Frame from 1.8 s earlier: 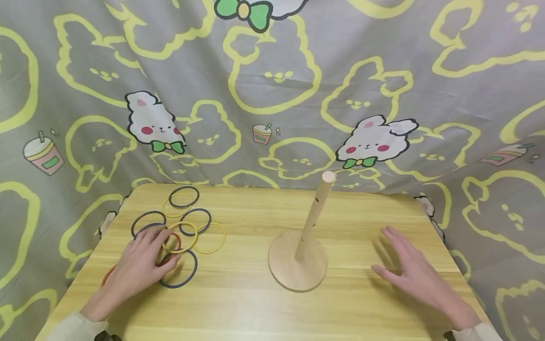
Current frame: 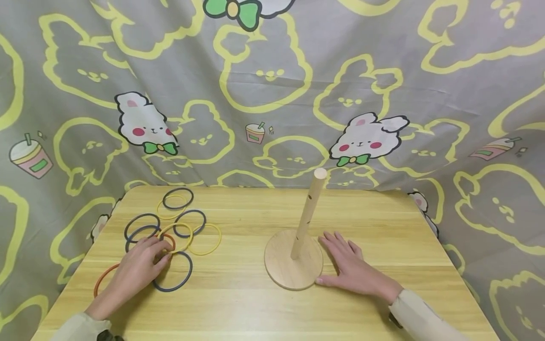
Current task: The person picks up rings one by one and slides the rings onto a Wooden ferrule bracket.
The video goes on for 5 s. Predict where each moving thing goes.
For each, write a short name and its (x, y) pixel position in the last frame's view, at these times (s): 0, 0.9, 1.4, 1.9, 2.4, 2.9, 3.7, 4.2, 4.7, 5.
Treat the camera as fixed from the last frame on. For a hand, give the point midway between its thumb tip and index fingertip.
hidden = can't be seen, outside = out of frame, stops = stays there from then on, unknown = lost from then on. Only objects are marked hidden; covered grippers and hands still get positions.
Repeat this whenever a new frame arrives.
yellow plastic ring: (175, 238) (173, 228) (180, 221) (200, 221) (221, 221) (246, 205) (306, 180) (310, 191) (299, 210) (296, 220)
left hand: (169, 256) (159, 232) (158, 224) (177, 218) (197, 216) (222, 198) (281, 169) (288, 179) (280, 200) (278, 210)

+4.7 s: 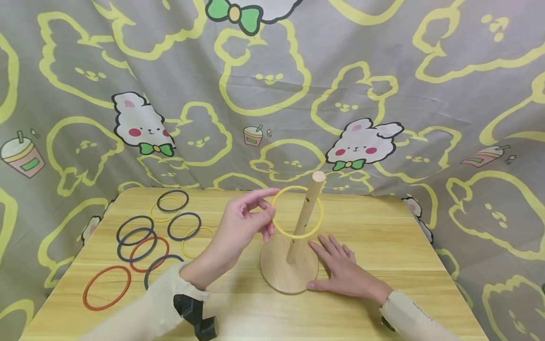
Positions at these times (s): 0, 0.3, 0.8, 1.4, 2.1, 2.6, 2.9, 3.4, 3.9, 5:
yellow plastic ring: (297, 212) (294, 222) (293, 240) (290, 256) stops
left hand: (278, 201) (276, 212) (277, 232) (277, 248) (279, 253) (276, 251) (276, 251) (269, 253) (246, 251) (176, 261)

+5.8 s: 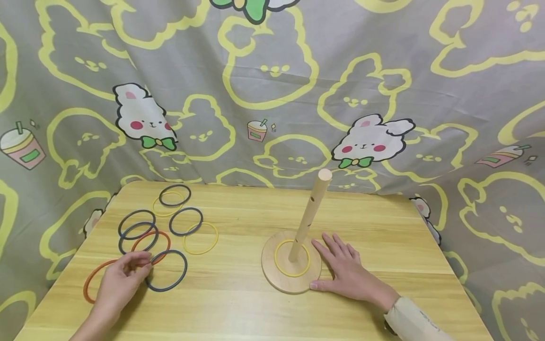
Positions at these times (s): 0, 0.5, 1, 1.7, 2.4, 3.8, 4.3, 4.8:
blue plastic ring: (166, 271) (165, 270) (167, 263) (174, 256) (201, 234) (281, 184) (313, 183) (307, 206)
left hand: (148, 263) (150, 261) (151, 256) (156, 250) (182, 230) (259, 174) (290, 173) (290, 196)

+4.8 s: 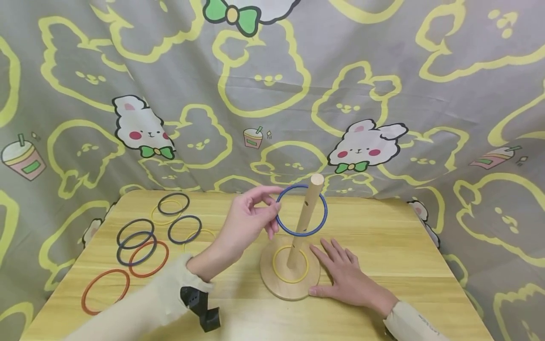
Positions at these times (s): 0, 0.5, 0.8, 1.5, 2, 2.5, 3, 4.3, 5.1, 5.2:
blue plastic ring: (301, 210) (294, 239) (293, 250) (289, 262) stops
left hand: (284, 200) (279, 230) (279, 242) (276, 255) (277, 255) (277, 258) (260, 254) (189, 239) stops

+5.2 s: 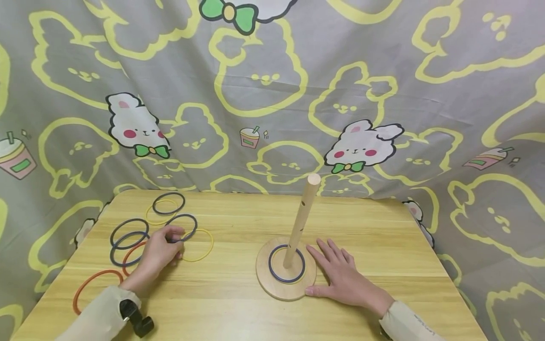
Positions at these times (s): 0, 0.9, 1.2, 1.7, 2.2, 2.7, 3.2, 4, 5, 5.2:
blue plastic ring: (180, 228) (165, 225) (178, 221) (197, 221) (215, 212) (238, 198) (276, 191) (303, 197) (298, 230) (295, 237)
left hand: (181, 241) (167, 219) (162, 217) (178, 216) (197, 209) (219, 191) (254, 182) (285, 187) (282, 222) (280, 229)

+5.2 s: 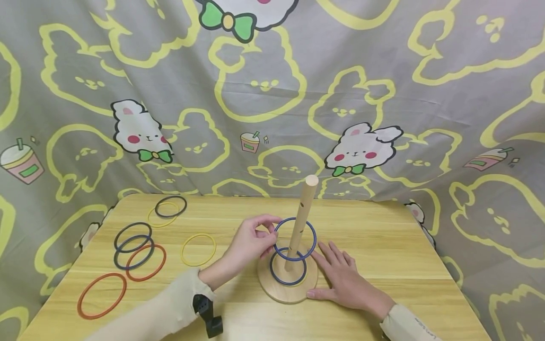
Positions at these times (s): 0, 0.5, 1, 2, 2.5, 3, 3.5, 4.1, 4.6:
blue plastic ring: (295, 239) (292, 254) (289, 260) stops
left hand: (280, 231) (279, 246) (277, 252) (275, 258) (265, 258) (240, 258) (213, 255) (205, 260) (206, 258)

